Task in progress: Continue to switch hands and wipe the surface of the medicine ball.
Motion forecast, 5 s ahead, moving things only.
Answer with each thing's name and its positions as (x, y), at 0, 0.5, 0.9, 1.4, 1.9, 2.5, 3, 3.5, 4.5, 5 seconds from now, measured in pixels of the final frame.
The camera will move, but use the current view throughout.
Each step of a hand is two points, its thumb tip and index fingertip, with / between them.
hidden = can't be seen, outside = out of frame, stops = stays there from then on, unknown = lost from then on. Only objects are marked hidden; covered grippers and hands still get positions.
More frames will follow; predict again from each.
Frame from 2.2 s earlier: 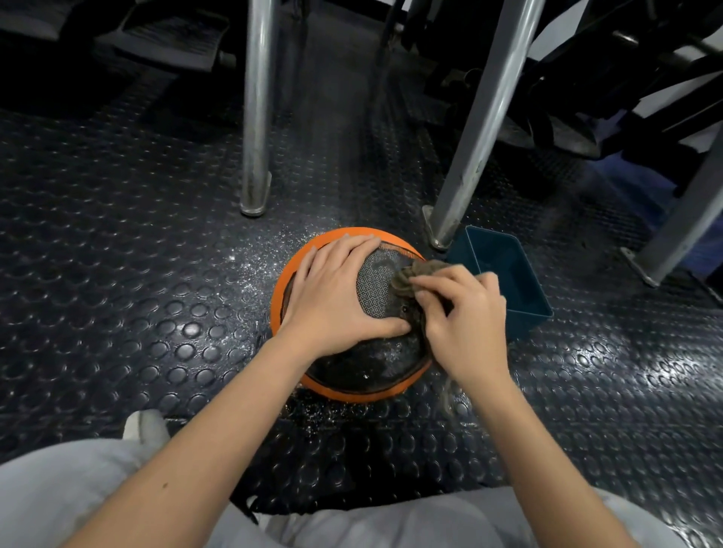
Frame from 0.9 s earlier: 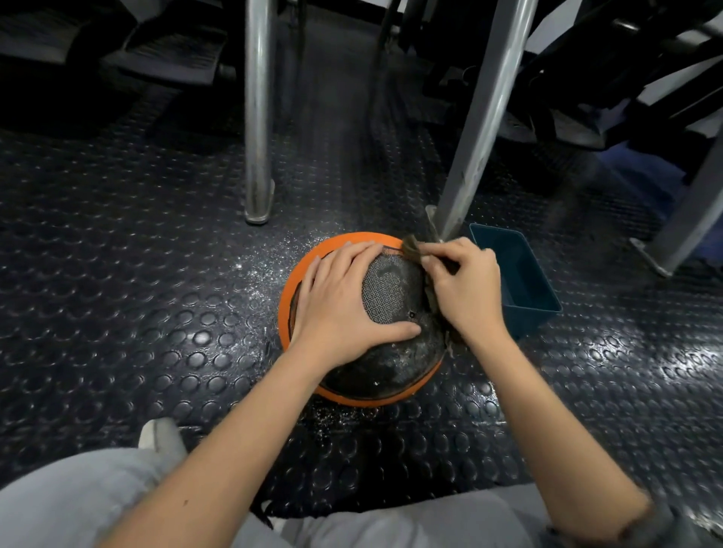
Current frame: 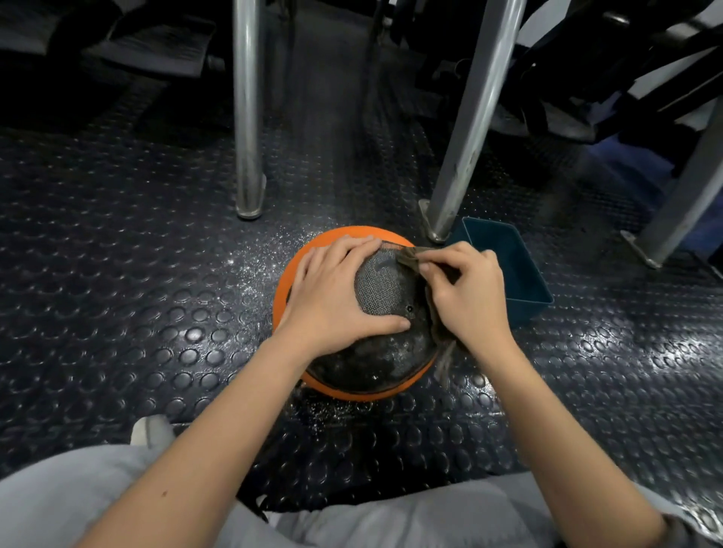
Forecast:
olive-brown cleaning rag: (427, 276) (421, 251) (424, 262) (429, 262) (431, 265) (432, 261) (420, 254) (414, 251) (396, 249) (394, 242)
left hand: (417, 322)/(384, 235) (409, 308)/(372, 234) (413, 308)/(378, 234) (418, 309)/(379, 234) (420, 310)/(378, 234) (420, 314)/(379, 234) (420, 313)/(377, 233) (424, 315)/(377, 234) (417, 312)/(372, 231) (417, 318)/(374, 232)
right hand: (423, 260)/(412, 253) (420, 237)/(410, 231) (418, 238)/(409, 233) (425, 241)/(416, 237) (428, 247)/(420, 242) (430, 243)/(422, 238) (418, 246)/(407, 239) (409, 246)/(398, 239) (394, 252)/(382, 238) (390, 242)/(376, 236)

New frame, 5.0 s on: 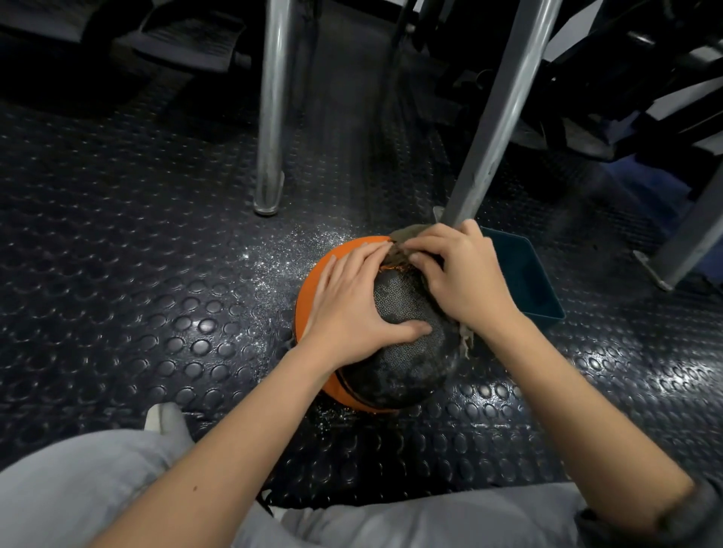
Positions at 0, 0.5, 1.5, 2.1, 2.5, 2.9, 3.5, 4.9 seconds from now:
olive-brown cleaning rag: (413, 249) (416, 248) (433, 266) (438, 274) (446, 297) (437, 276) (456, 282) (458, 291)
left hand: (435, 326)/(394, 238) (438, 330)/(399, 239) (446, 336)/(411, 241) (435, 323)/(399, 237) (431, 319)/(398, 234) (421, 315)/(389, 232) (432, 352)/(421, 248) (437, 330)/(410, 233)
right hand: (410, 249)/(396, 242) (414, 245)/(401, 239) (431, 261)/(418, 255) (439, 271)/(425, 263) (446, 308)/(430, 296) (439, 281)/(424, 270) (458, 271)/(452, 263) (461, 275)/(454, 267)

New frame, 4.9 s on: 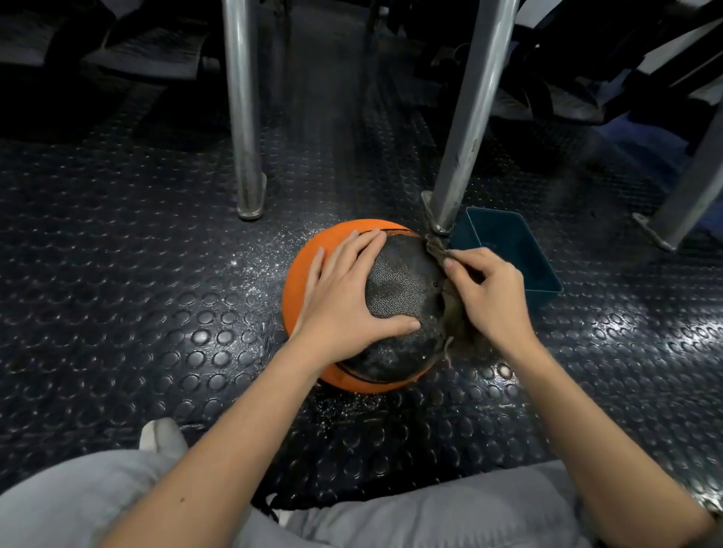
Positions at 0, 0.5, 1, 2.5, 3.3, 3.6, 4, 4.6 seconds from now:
orange and black medicine ball: (367, 306) (369, 305) (366, 306) (371, 339) (367, 331) (367, 325) stops
olive-brown cleaning rag: (445, 276) (442, 272) (420, 275) (419, 256) (406, 303) (403, 270) (399, 278) (402, 256)
left hand: (424, 318)/(388, 222) (427, 316)/(390, 222) (419, 315)/(381, 220) (408, 323)/(382, 246) (411, 362)/(353, 243) (413, 353)/(356, 239) (400, 344)/(335, 238) (414, 358)/(354, 242)
right hand: (446, 260)/(439, 252) (443, 267)/(433, 256) (425, 279)/(413, 270) (428, 257)/(415, 244) (400, 325)/(393, 312) (401, 254)/(394, 245) (404, 280)/(396, 272) (404, 235)/(397, 228)

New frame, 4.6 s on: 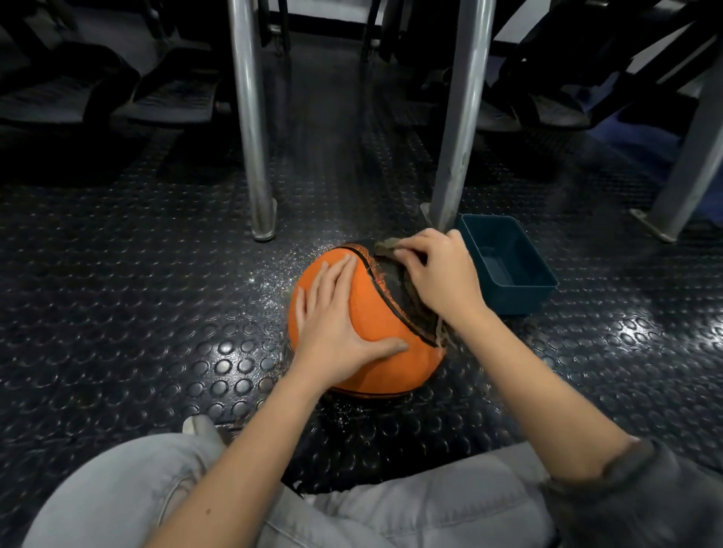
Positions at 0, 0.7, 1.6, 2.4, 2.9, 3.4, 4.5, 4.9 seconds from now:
orange and black medicine ball: (368, 320) (367, 318) (365, 318) (363, 313) (355, 316) stops
olive-brown cleaning rag: (399, 260) (403, 275) (415, 294) (409, 290) (396, 293) (415, 294) (392, 299) (398, 296)
left hand: (412, 343)/(356, 250) (412, 339)/(361, 247) (403, 341)/(352, 251) (410, 338)/(385, 245) (397, 344)/(370, 251) (405, 344)/(369, 250) (395, 338)/(364, 250) (398, 339)/(365, 252)
right hand: (398, 241)/(393, 236) (398, 276)/(394, 268) (412, 299)/(410, 292) (408, 296)/(406, 286) (392, 300)/(389, 293) (410, 286)/(409, 279) (387, 303)/(386, 297) (392, 300)/(390, 293)

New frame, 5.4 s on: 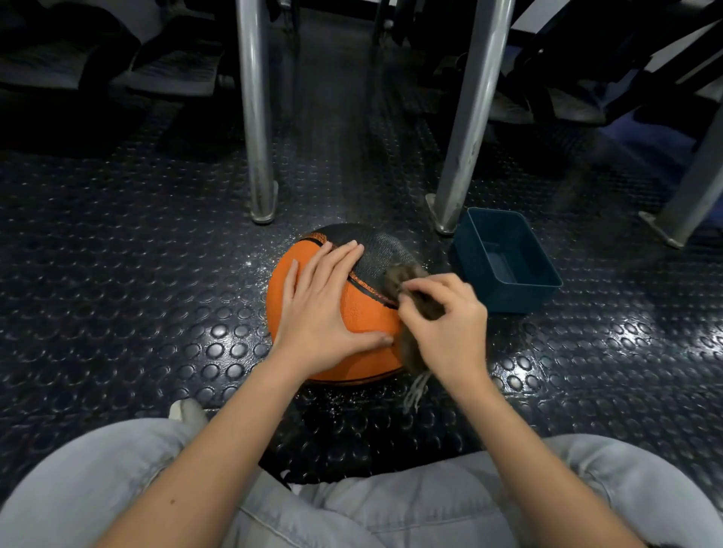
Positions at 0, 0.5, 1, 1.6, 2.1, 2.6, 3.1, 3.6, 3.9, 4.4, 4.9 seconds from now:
orange and black medicine ball: (348, 305) (340, 307) (352, 323) (349, 319) (349, 323) stops
olive-brown cleaning rag: (409, 294) (402, 297) (402, 285) (390, 307) (391, 310) (399, 300) (403, 291) (410, 285) (404, 286) (400, 289) (399, 291)
left hand: (397, 334)/(363, 239) (331, 235)/(334, 219) (363, 270)/(358, 248) (351, 270)/(344, 244) (355, 278)/(349, 248) (353, 280)/(349, 250) (360, 285)/(357, 255) (363, 287)/(360, 256) (362, 292)/(359, 259) (361, 289)/(360, 257) (359, 285)/(356, 255)
right hand: (402, 292)/(400, 283) (395, 303)/(391, 295) (394, 289)/(391, 282) (382, 315)/(379, 309) (379, 314)/(376, 309) (387, 286)/(386, 279) (393, 276)/(391, 269) (403, 263)/(400, 255) (397, 272)/(395, 264) (391, 277)/(388, 270) (390, 283)/(387, 276)

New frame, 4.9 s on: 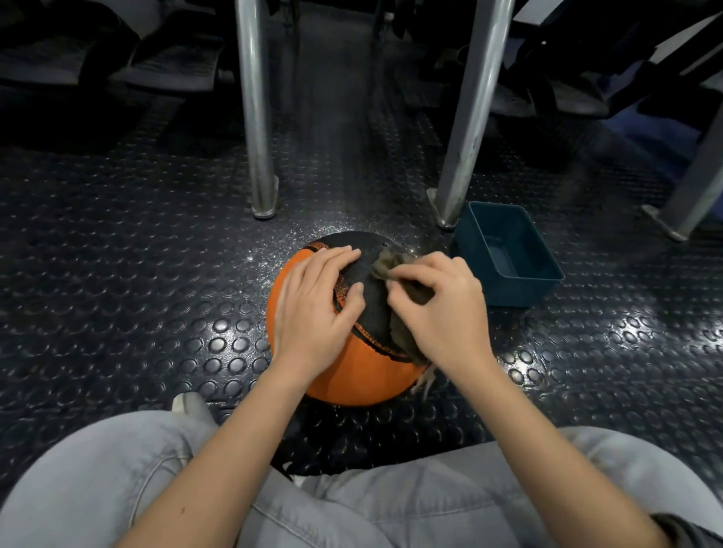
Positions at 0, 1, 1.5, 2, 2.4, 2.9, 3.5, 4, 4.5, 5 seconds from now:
orange and black medicine ball: (352, 319) (354, 331) (352, 345) stops
olive-brown cleaning rag: (400, 285) (430, 291) (417, 293) (419, 287) (399, 291) (381, 290) (416, 284) (423, 297) (418, 291) (429, 298)
left hand: (359, 279)/(357, 249) (339, 254)/(339, 233) (351, 286)/(339, 255) (343, 292)/(333, 260) (345, 293)/(334, 258) (341, 293)/(330, 259) (347, 290)/(336, 257) (346, 291)/(335, 256) (341, 281)/(328, 249) (348, 286)/(337, 251)
right hand: (390, 277)/(387, 269) (423, 263)/(419, 255) (411, 260)/(404, 255) (412, 255)/(407, 250) (388, 273)/(384, 268) (371, 274)/(368, 268) (405, 247)/(403, 243) (417, 269)/(412, 266) (417, 255)/(413, 251) (426, 267)/(421, 263)

